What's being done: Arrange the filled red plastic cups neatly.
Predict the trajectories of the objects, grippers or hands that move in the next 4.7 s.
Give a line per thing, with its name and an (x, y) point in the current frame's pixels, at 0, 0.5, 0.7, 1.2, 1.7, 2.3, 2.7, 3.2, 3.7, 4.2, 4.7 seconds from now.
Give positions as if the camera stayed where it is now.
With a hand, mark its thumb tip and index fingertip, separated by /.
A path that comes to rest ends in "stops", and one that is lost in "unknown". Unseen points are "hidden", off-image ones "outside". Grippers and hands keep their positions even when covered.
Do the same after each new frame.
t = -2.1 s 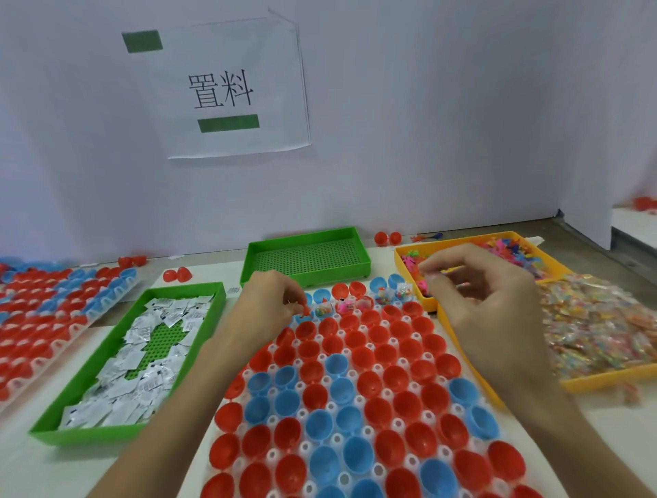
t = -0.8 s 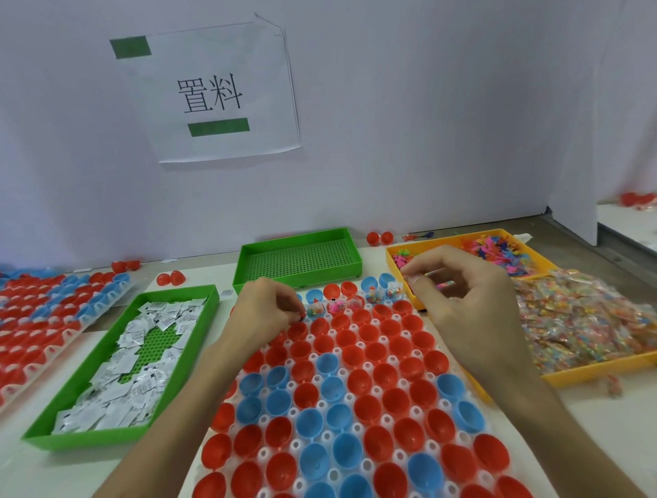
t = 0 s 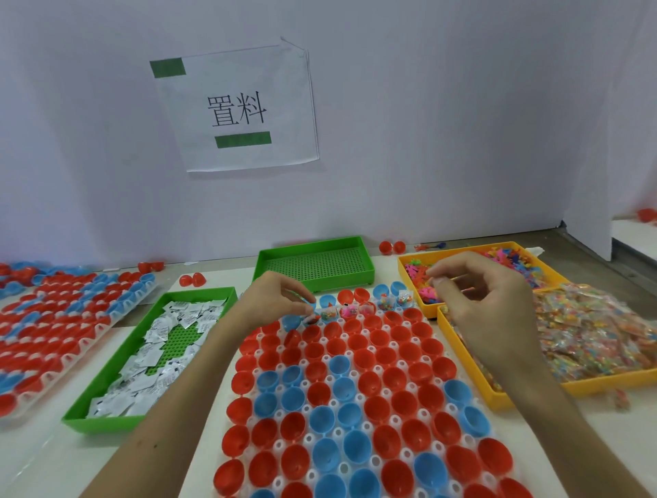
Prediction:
white paper slip: hidden hidden hidden hidden hidden hidden hidden hidden hidden (149, 335) (218, 357)
clear candy packet: hidden hidden hidden hidden hidden hidden hidden hidden (490, 306) (510, 298) (417, 301)
left hand: (313, 312)/(315, 304) (279, 317)/(291, 313) (284, 320)/(292, 315) (293, 318)/(299, 311) (287, 315)/(297, 291) (282, 310)/(299, 288) (277, 297)/(293, 289) (205, 328)/(206, 318) (184, 357)/(189, 349) (153, 329)/(152, 315) (210, 377)/(212, 345)
right hand: (433, 276)/(427, 274) (429, 278)/(424, 275) (427, 279)/(423, 278) (423, 283)/(416, 282) (418, 287)/(411, 287) (416, 289)/(408, 290) (418, 289)/(410, 291) (503, 318)/(508, 295) (489, 302)/(500, 298) (508, 288)/(514, 292) (424, 297)/(420, 283)

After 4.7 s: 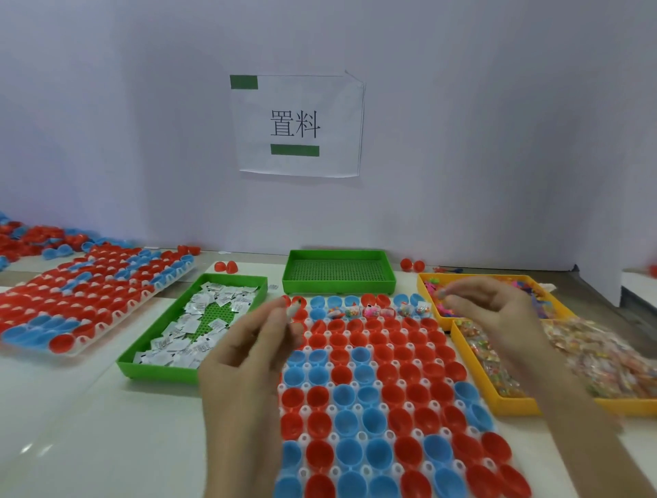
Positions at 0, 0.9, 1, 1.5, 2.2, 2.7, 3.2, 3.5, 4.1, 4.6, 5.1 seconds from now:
white paper slip: (291, 310) (366, 354) (365, 355) (344, 348) (371, 352) (378, 355) (363, 349) (308, 290) hidden hidden (323, 309)
clear candy packet: (441, 304) (373, 360) (374, 361) (356, 354) (378, 359) (377, 360) (363, 354) (309, 294) hidden hidden hidden
small pink toy: hidden hidden hidden (446, 309) (398, 338) (367, 359) (347, 355) (302, 288) hidden hidden hidden
left hand: (285, 323)/(285, 301) (377, 357)/(367, 334) (373, 362)/(361, 336) (355, 368)/(335, 334) (410, 391)/(371, 355) (393, 389)/(377, 350) (371, 372)/(356, 343) (312, 293)/(308, 284) (319, 308)/(321, 302) (323, 309)/(326, 303) (321, 294)/(322, 298)
right hand: (448, 301)/(446, 289) (373, 350)/(375, 341) (389, 340)/(380, 326) (442, 310)/(441, 310) (398, 341)/(393, 328) (389, 363)/(377, 339) (367, 351)/(375, 317) (441, 326)/(441, 309) (475, 328)/(465, 317) (498, 332)/(494, 321) (528, 345)/(519, 332)

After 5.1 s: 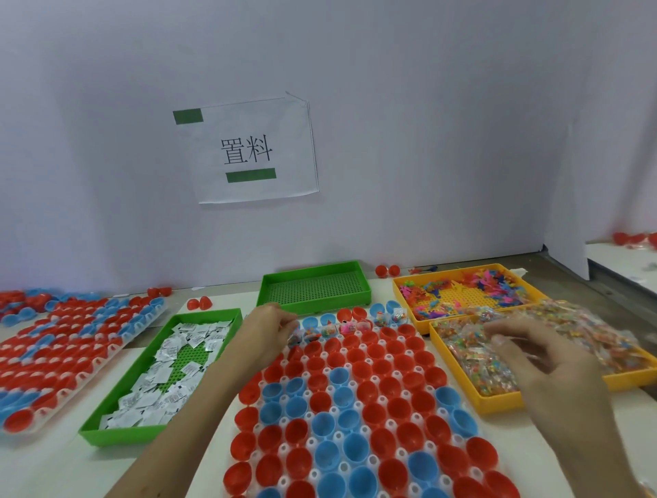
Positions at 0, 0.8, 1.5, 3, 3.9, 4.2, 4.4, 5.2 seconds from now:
white paper slip: hidden hidden (192, 336) (336, 376) (332, 381) (314, 379) (326, 385) (262, 339)
clear candy packet: hidden (485, 363) (514, 359) (346, 382) (330, 380) (318, 382) (328, 387) (264, 342)
small purple toy: hidden hidden hidden (429, 308) (321, 362) (308, 372) (315, 379) (258, 339)
left hand: (292, 318)/(295, 321) (199, 357)/(214, 352) (194, 334)/(196, 330) (331, 390)/(335, 371) (325, 395)/(319, 376) (319, 399)/(315, 378) (329, 403)/(317, 380) (255, 339)/(252, 336)
right hand: (494, 340)/(481, 330) (486, 373)/(476, 362) (517, 361)/(513, 351) (434, 306)/(430, 305) (331, 378)/(324, 369) (315, 388)/(310, 377) (322, 397)/(316, 383) (370, 369)/(358, 355)

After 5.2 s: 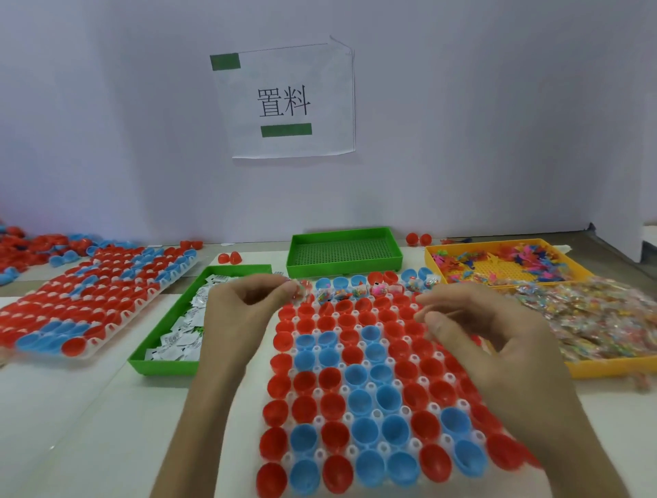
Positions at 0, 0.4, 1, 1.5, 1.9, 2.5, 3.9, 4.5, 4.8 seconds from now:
white paper slip: hidden hidden hidden hidden hidden hidden hidden (253, 317) (247, 298)
clear candy packet: hidden hidden hidden hidden hidden hidden hidden (497, 304) (508, 288)
left hand: (298, 286)/(296, 283) (310, 282)/(304, 280) (311, 290)/(307, 291) (307, 283)/(303, 286) (310, 292)/(309, 287) (310, 288)/(310, 289) (241, 301)/(242, 304) (249, 320)/(252, 324) (247, 298)/(245, 305)
right hand: (422, 320)/(414, 304) (443, 313)/(437, 306) (455, 314)/(444, 304) (460, 314)/(448, 304) (461, 315)/(448, 306) (473, 315)/(461, 305) (500, 299)/(501, 302) (496, 303)/(497, 300) (505, 279)/(505, 276)

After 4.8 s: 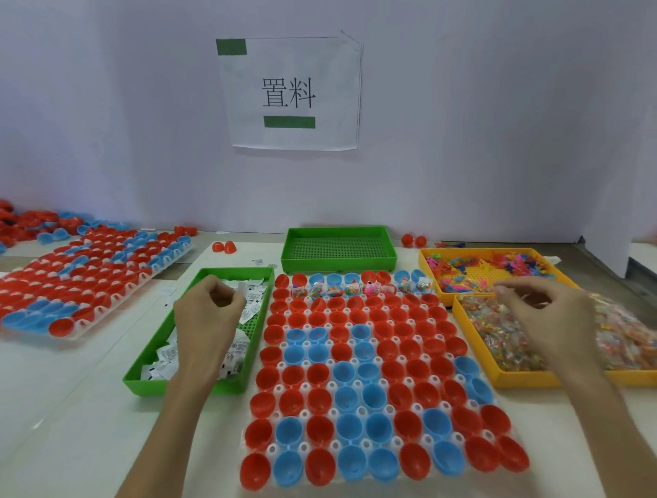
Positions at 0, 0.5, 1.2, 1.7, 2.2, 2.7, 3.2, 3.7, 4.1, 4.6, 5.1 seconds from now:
white paper slip: (242, 291) (336, 322) (336, 333) (409, 342) (412, 346) (371, 368) (341, 376) (268, 333) (287, 286) hidden hidden
clear candy packet: (499, 297) (356, 317) (343, 325) (378, 335) (385, 337) (365, 339) (357, 352) (290, 297) hidden hidden hidden
left hand: (242, 291)/(240, 298) (351, 317)/(353, 300) (342, 321)/(342, 316) (376, 335)/(374, 327) (381, 336)/(381, 322) (365, 338)/(338, 309) (365, 347)/(346, 324) (297, 299)/(292, 290) (279, 276)/(285, 277) (281, 285)/(285, 285) (281, 288)/(289, 286)
right hand: (497, 288)/(496, 284) (359, 308)/(363, 305) (433, 230)/(431, 237) (458, 288)/(455, 287) (457, 248)/(453, 239) (346, 314)/(340, 308) (343, 330)/(329, 321) (345, 272)/(326, 231) (368, 241)/(359, 232) (389, 224)/(382, 225) (422, 213)/(412, 211)

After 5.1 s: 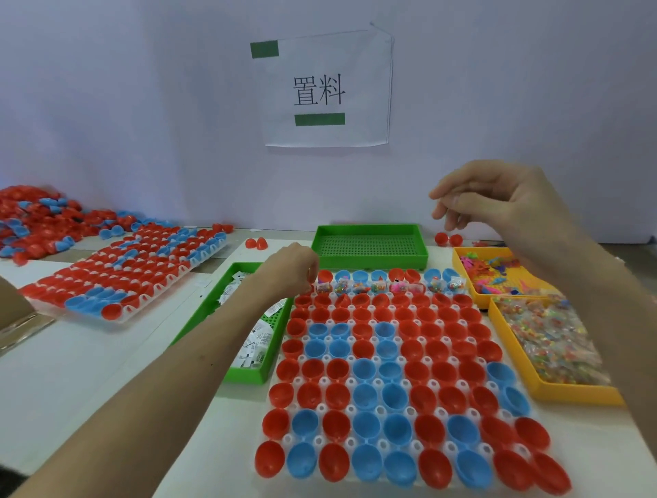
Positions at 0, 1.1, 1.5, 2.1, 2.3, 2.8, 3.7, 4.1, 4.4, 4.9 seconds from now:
white paper slip with black mark: hidden (264, 289) (288, 256) (336, 310) (338, 313) (329, 318) (318, 320) (313, 330) (320, 333) (311, 292)
clear candy packet: hidden hidden (443, 248) (318, 293) (341, 322) (337, 326) hidden hidden hidden (313, 302)
small blue toy: hidden hidden hidden hidden hidden hidden (347, 339) (326, 334) (331, 332) (308, 308)
left hand: (304, 281)/(312, 279) (266, 288)/(267, 287) (298, 261)/(282, 242) (357, 315)/(318, 285) (359, 321)/(335, 313) (356, 334)/(321, 326) (335, 334)/(318, 334) (327, 360)/(312, 343) unknown
right hand: (446, 200)/(433, 197) (499, 306)/(498, 302) (446, 250)/(433, 231) (342, 294)/(318, 276) (352, 312)/(319, 296) (488, 286)/(486, 281) (339, 345)/(340, 330) (312, 352)/(320, 330) (320, 362)/(305, 327) (308, 304)/(332, 291)

